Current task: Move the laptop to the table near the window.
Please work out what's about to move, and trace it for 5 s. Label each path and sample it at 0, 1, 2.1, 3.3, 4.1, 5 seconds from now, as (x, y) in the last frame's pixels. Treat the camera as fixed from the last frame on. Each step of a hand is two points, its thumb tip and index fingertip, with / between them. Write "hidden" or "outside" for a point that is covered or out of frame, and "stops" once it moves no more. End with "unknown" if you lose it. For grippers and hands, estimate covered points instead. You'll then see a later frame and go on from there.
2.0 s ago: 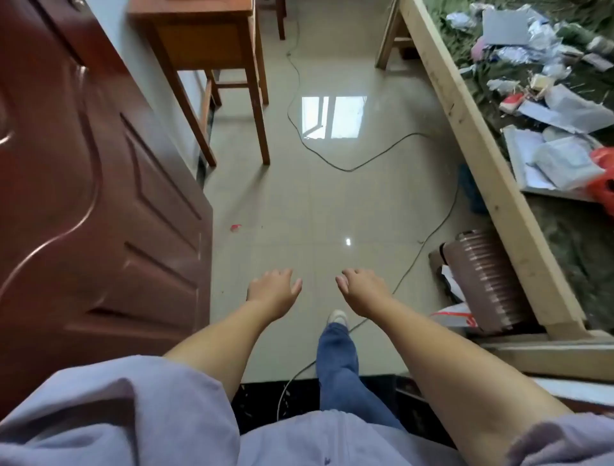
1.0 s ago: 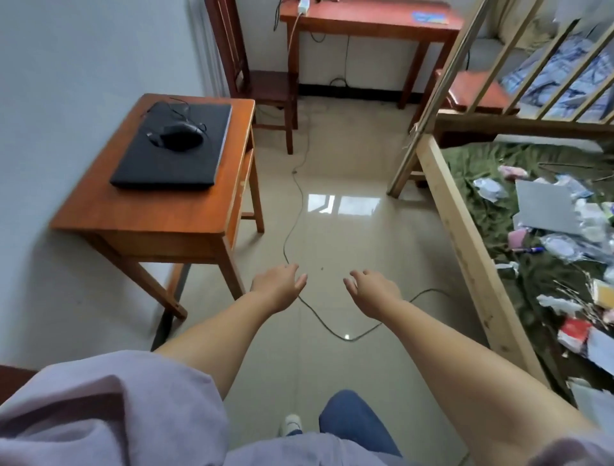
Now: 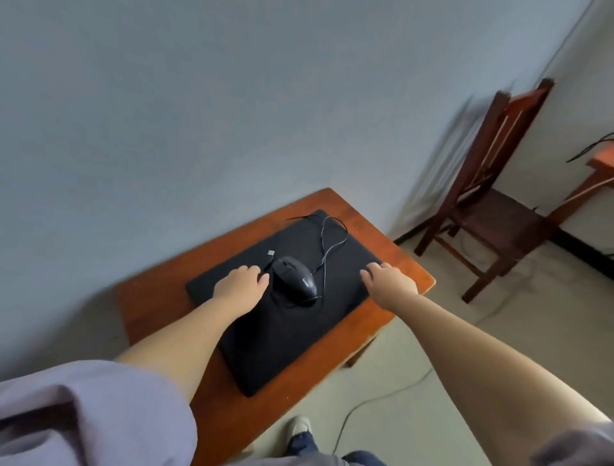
black laptop: (283, 309) (299, 286) (532, 338) outside outside outside
black wired mouse: (295, 280) (295, 280) (541, 327) outside outside outside
left hand: (265, 271)/(257, 274) (202, 299)/(216, 332) (462, 255)/(433, 268) outside outside outside
right hand: (367, 272)/(368, 274) (336, 222)/(348, 238) outside outside outside outside

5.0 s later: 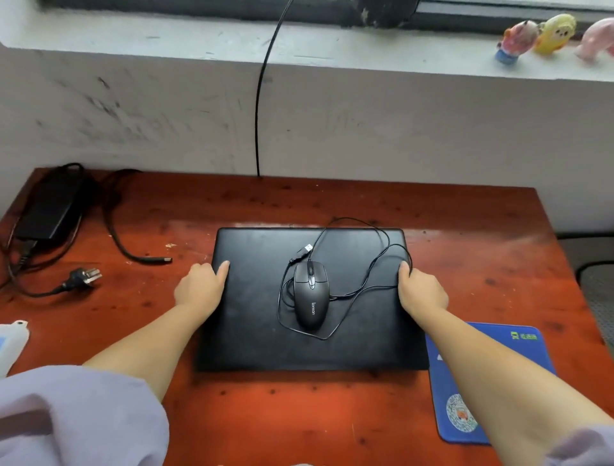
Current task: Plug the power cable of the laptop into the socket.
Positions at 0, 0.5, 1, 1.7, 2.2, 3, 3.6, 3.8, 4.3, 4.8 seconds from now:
black laptop: (313, 299) (315, 300) (315, 300) (316, 306) (314, 303) (325, 299) (330, 307) (319, 299) stops
black wired mouse: (312, 293) (302, 301) (302, 301) (302, 301) (302, 301) (302, 301) (302, 301) (302, 301) hidden hidden
black laptop charger with power cable: (56, 207) (56, 207) (56, 207) (54, 207) (37, 203) (31, 201) (41, 202) (41, 202) (11, 211) outside
left hand: (223, 260)/(207, 277) (215, 274)/(206, 279) (149, 272)/(156, 252) (181, 246)/(180, 243) (191, 230)/(193, 230) (205, 218)/(206, 217) (214, 238)/(212, 232) (214, 239)/(212, 231) (88, 295)/(95, 292) (23, 362)/outside
right hand: (405, 264)/(410, 282) (393, 224)/(402, 221) (228, 224)/(235, 228) (212, 220)/(235, 236) (224, 200)/(236, 223) (230, 190)/(242, 212) (230, 214)/(242, 230) (236, 222)/(237, 223) (77, 261)/(78, 260) (49, 274)/(46, 276)

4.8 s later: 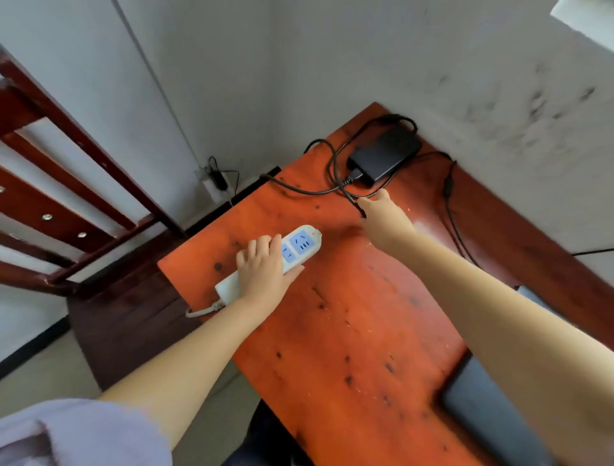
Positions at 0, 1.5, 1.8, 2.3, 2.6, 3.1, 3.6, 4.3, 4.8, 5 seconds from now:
right hand: (369, 216)/(363, 214) (303, 230)/(300, 225) (303, 229)/(300, 225) (305, 231)/(304, 228) (304, 231)/(303, 228) (305, 231)/(303, 229) (304, 229)/(302, 226) (300, 228)/(300, 223) (300, 223)/(298, 220) (306, 210)/(303, 208)

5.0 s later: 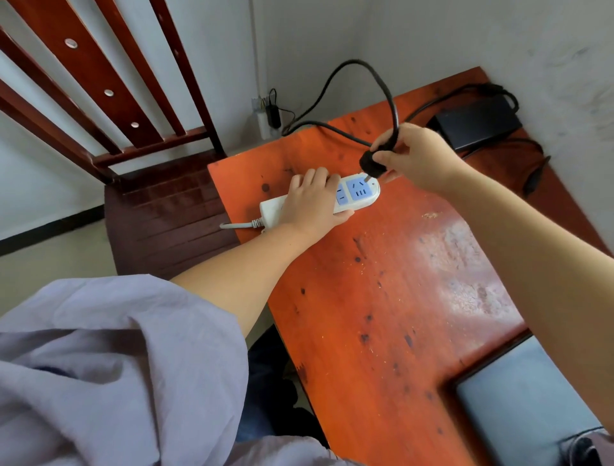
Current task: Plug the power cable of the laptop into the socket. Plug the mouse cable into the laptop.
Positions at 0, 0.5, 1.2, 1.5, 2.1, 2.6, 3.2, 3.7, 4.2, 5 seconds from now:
black laptop charger with power cable: (475, 123) (474, 123) (474, 124) (474, 124) (593, 322) stops
left hand: (350, 207)/(333, 173) (350, 206)/(334, 175) (350, 206)/(333, 174) (349, 207)/(333, 175) (345, 208)/(333, 172) (489, 379)/(494, 352) (609, 428)/(599, 409) outside outside outside
right hand: (379, 153)/(375, 151) (376, 168)/(373, 163) (365, 168)/(364, 167) (358, 178)/(359, 174) (374, 198)/(384, 159) (548, 459)/(544, 429) outside outside outside outside

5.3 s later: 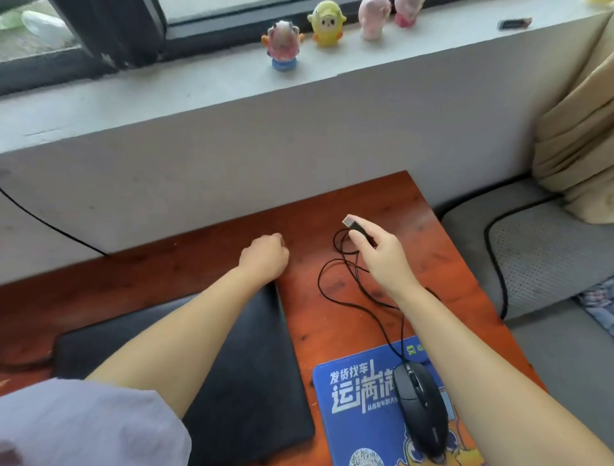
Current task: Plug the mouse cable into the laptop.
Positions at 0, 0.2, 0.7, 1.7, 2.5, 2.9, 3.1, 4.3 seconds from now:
black laptop: (197, 370) (197, 370) (197, 370) (185, 390) (183, 395) stops
black wired mouse: (421, 407) (416, 401) (407, 389) (411, 412) (414, 411) (413, 417) (412, 417) (417, 410)
left hand: (278, 250)/(280, 251) (276, 264)/(267, 271) (274, 262)/(268, 277) (254, 251)/(243, 268) (257, 256)/(247, 274) (249, 251)/(238, 269) (249, 250)/(239, 268) (259, 257)/(246, 274)
right hand: (353, 232)/(346, 219) (328, 246)/(315, 255) (319, 252)/(311, 264) (268, 282)/(277, 299) (268, 289)/(275, 302) (269, 290)/(270, 300) (264, 287)/(266, 301) (269, 290)/(286, 308)

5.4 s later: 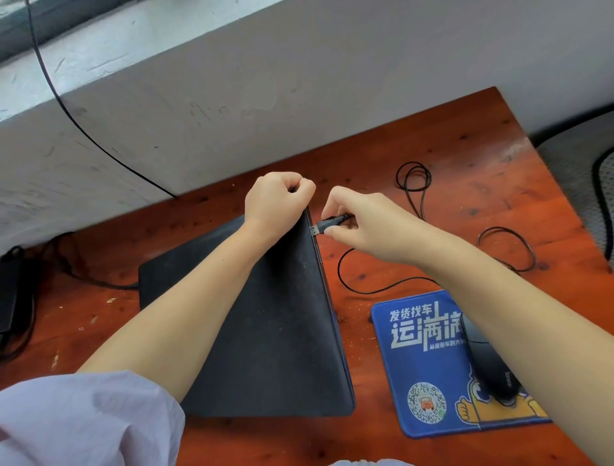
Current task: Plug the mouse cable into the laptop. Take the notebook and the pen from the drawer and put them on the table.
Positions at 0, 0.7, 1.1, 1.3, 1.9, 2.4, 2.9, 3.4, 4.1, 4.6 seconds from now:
black wired mouse: (490, 359) (492, 353) (492, 353) (492, 350) (493, 352) (490, 384) (490, 384) hidden hidden hidden
left hand: (302, 182)/(292, 204) (313, 192)/(301, 208) (320, 198)/(311, 217) (320, 198)/(312, 215) (327, 200)/(315, 204) (334, 276)/(328, 280) outside outside outside outside
right hand: (326, 229)/(327, 221) (351, 211)/(335, 215) (366, 234)/(354, 254) (379, 225)/(393, 256) (395, 221)/(398, 234) (433, 290)/(427, 278) outside outside outside outside

